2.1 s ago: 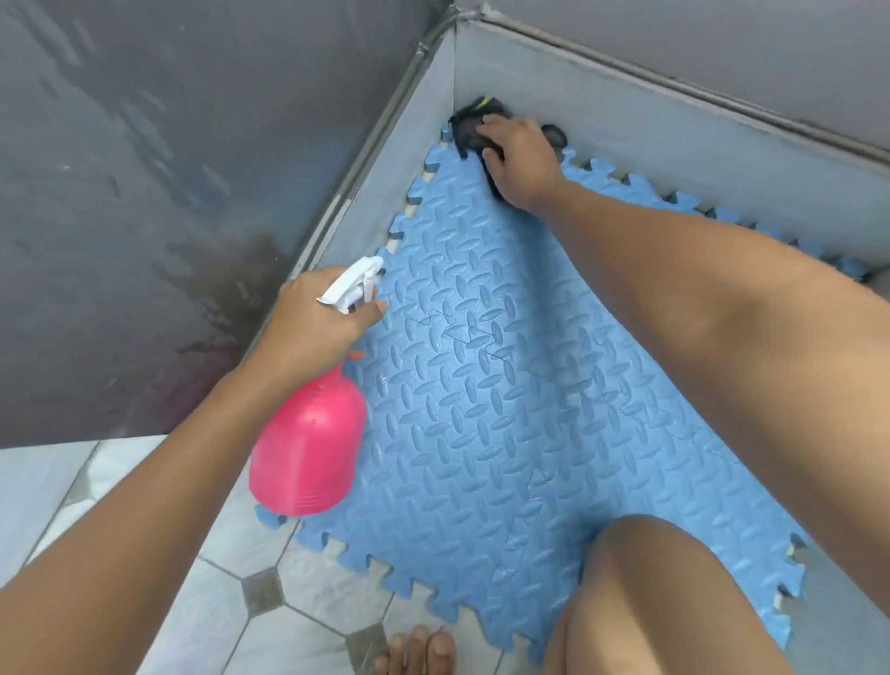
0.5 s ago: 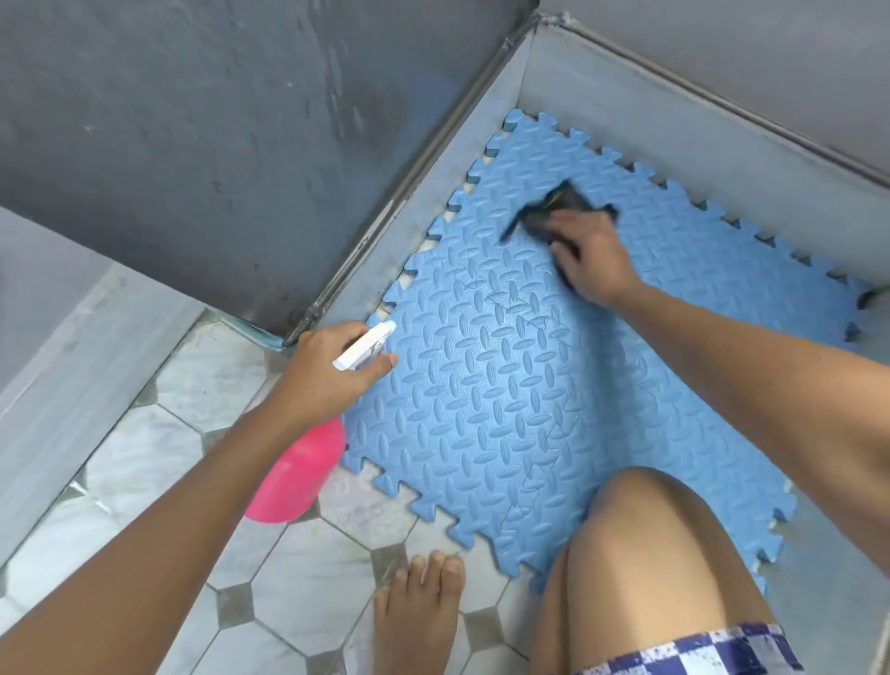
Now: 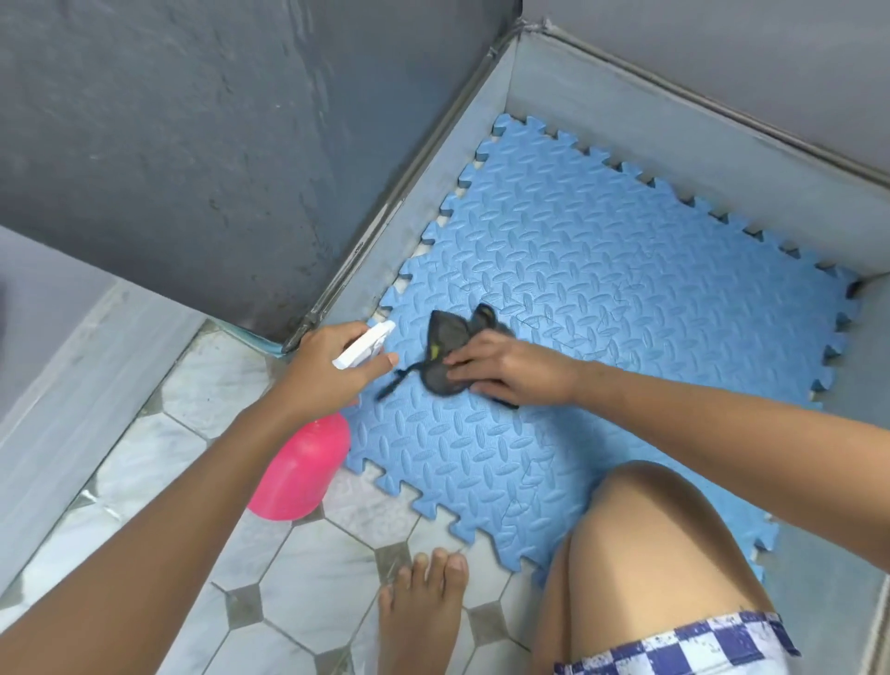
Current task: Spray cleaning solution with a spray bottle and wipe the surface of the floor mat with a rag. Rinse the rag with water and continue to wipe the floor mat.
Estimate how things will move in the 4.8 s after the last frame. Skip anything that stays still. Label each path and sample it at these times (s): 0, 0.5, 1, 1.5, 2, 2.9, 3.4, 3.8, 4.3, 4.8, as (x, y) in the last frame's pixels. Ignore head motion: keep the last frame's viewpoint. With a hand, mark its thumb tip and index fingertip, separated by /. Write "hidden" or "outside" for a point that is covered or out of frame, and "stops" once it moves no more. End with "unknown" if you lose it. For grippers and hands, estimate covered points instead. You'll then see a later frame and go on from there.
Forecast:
pink spray bottle: (302, 459) (258, 439) (212, 367) (190, 384) (203, 387) stops
dark gray rag with yellow trim: (456, 348) (400, 319) (370, 358) (380, 373) (468, 46) outside outside outside outside (601, 186)
left hand: (391, 355)/(366, 361) (429, 538)/(430, 536) (93, 321)/(95, 298) (35, 393)/outside unknown
right hand: (471, 385)/(451, 372) (382, 363)/(372, 340) (349, 408)/(334, 377) (397, 385)/(402, 364) (520, 10)/(503, 12) outside outside outside outside (631, 190)/(607, 177)

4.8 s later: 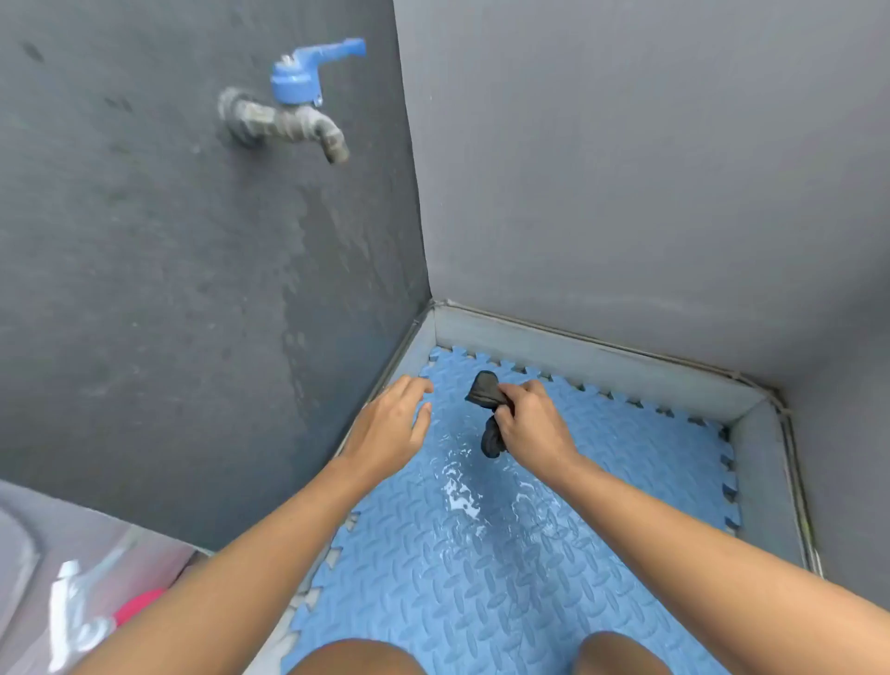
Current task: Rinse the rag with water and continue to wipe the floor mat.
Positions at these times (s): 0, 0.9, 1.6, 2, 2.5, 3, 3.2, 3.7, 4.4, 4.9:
dark gray rag with yellow trim: (489, 406) (644, 428) (660, 426) (465, 365) (689, 471) (412, 567) (484, 655) (517, 484) (630, 509) (618, 549)
left hand: (424, 403)/(426, 392) (425, 479)/(419, 457) (426, 478)/(418, 455) (424, 480)/(419, 456) (427, 483)/(422, 456) (352, 569)/(354, 538) (352, 570)/(357, 543) (349, 573)/(357, 546) (350, 574)/(357, 548) (333, 562)/(338, 536)
right hand: (507, 408)/(493, 399) (620, 442)/(638, 433) (663, 450)/(677, 435) (455, 390)/(462, 379) (696, 502)/(709, 482) (434, 608)/(423, 578) outside/(494, 649) (514, 515)/(514, 499) (634, 545)/(633, 522) (644, 580)/(630, 547)

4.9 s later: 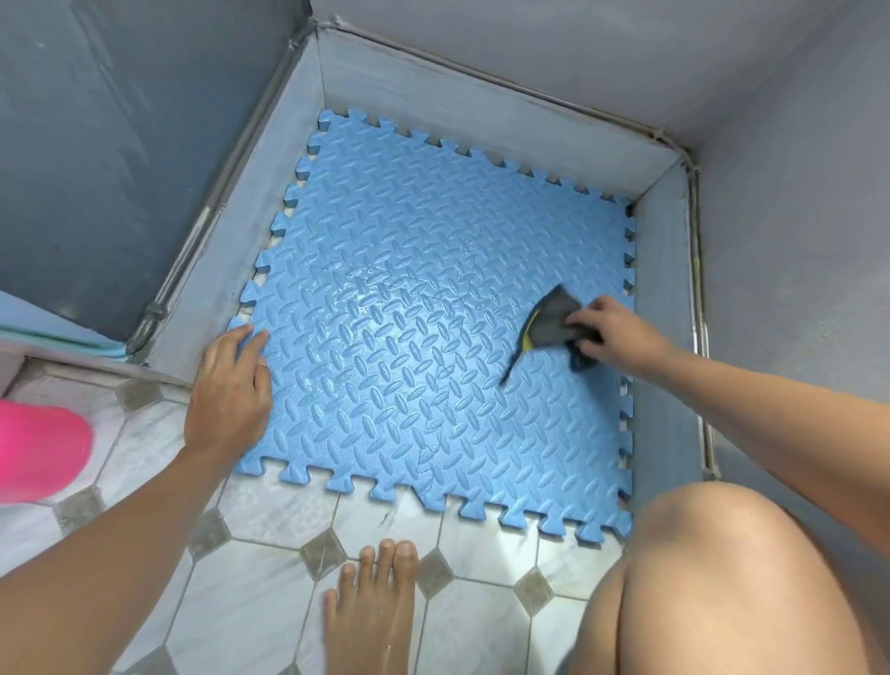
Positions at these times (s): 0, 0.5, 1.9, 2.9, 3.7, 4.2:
pink spray bottle: (35, 450) (35, 450) (35, 450) (35, 450) outside hidden
dark gray rag with yellow trim: (556, 326) (418, 203) (580, 312) (407, 231) outside outside
left hand: (254, 365)/(256, 339) (281, 375)/(284, 349) (283, 375)/(283, 350) (274, 397)/(276, 376) (72, 476)/outside (73, 519)/(33, 573)
right hand: (579, 347)/(568, 322) (450, 233)/(447, 226) (596, 330)/(582, 309) (460, 254)/(465, 242) (138, 451)/(119, 435) (86, 420)/(50, 399)

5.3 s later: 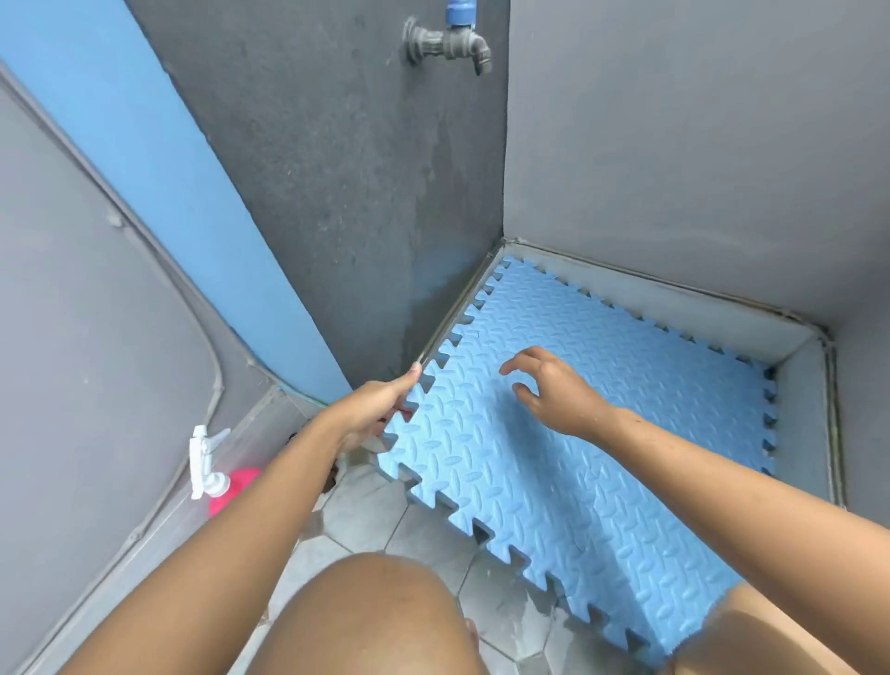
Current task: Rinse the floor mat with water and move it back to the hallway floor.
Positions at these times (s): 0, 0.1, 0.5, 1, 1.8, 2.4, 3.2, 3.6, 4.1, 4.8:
blue foam floor mat: (591, 438) (596, 436) (588, 424) (495, 337) (480, 345) (486, 340) (493, 346) (456, 335) (454, 334) (461, 324)
blue faucet handle: (462, 11) (462, 11) (462, 11) (463, 9) outside stops
left hand: (430, 360)/(424, 405) (437, 333)/(426, 384) (464, 312)/(437, 335) (392, 210)/(354, 233) (404, 210)/(363, 243) (389, 172)/(367, 236) (434, 222)/(395, 240) (392, 225)/(369, 236) (395, 210)/(377, 219) (393, 205)/(376, 216)
right hand: (518, 385)/(503, 373) (533, 361)/(518, 351) (550, 150)/(534, 155) outside/(502, 13) (526, 146)/(543, 136) (503, 265)/(532, 244) (482, 281)/(505, 251) (489, 153)/(497, 134) (497, 194)/(520, 185) (506, 296)/(536, 281)

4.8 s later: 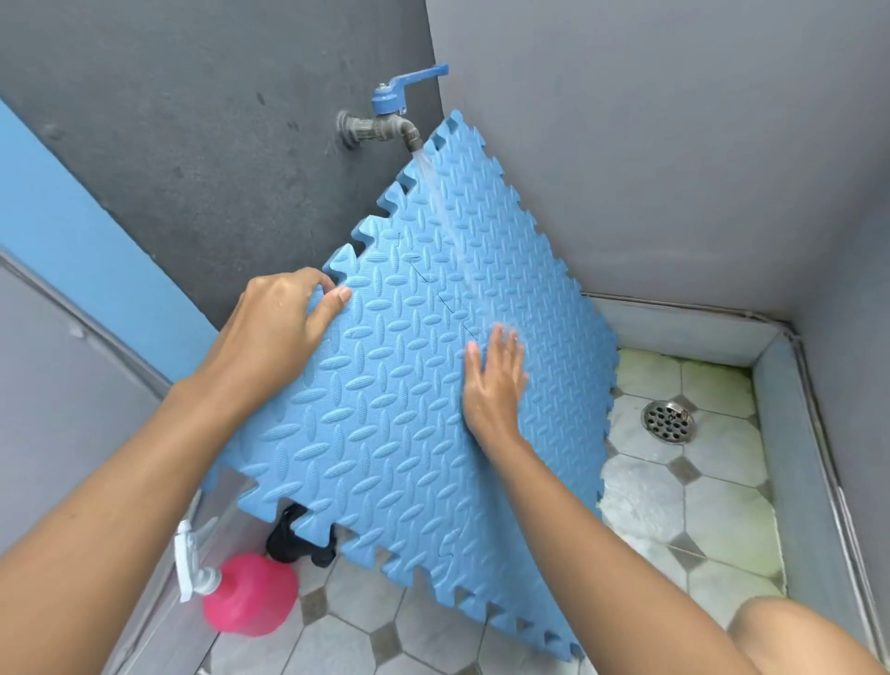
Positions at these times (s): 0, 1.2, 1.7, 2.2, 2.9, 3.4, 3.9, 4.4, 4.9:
blue foam floor mat: (431, 383) (460, 413) (468, 408) (467, 397) hidden hidden outside hidden hidden
left hand: (345, 286)/(332, 297) (344, 284)/(332, 303) (378, 317)/(347, 295) (193, 243)/(179, 224) unknown
right hand: (473, 347)/(501, 327) (437, 61)/(425, 108) (426, 79)/(422, 117) (557, 13)/(515, 35) unknown

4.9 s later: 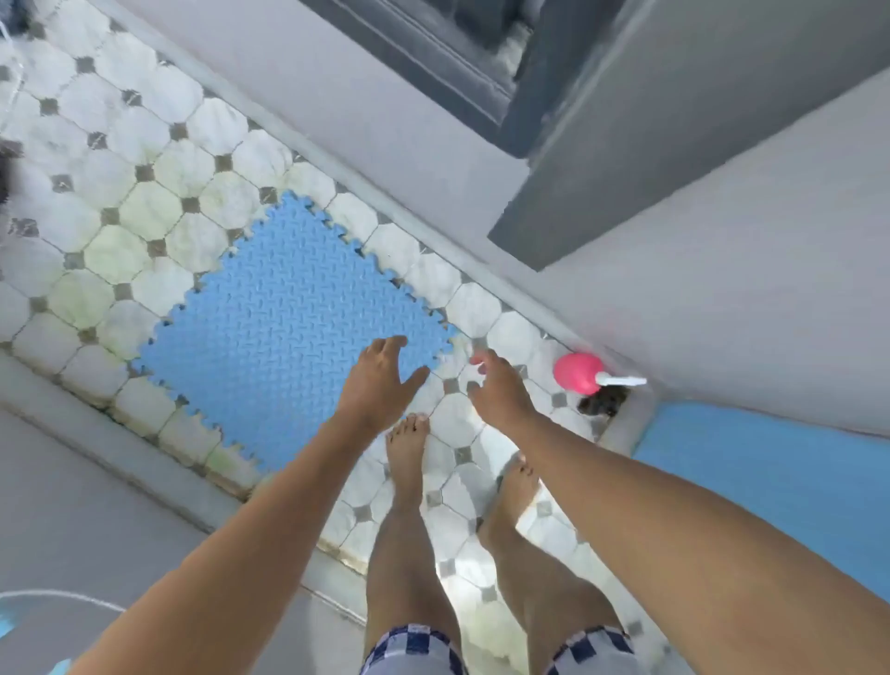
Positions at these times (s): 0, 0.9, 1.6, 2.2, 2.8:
pink spray bottle: (581, 373) (588, 374) (659, 410) outside outside
dark gray rag with yellow trim: (602, 402) (608, 397) (685, 457) outside outside
left hand: (423, 370)/(402, 344) (590, 408)/(599, 365) (696, 471)/(719, 411) unknown
right hand: (473, 387)/(472, 366) (591, 411)/(604, 407) (729, 485)/(717, 489) outside outside

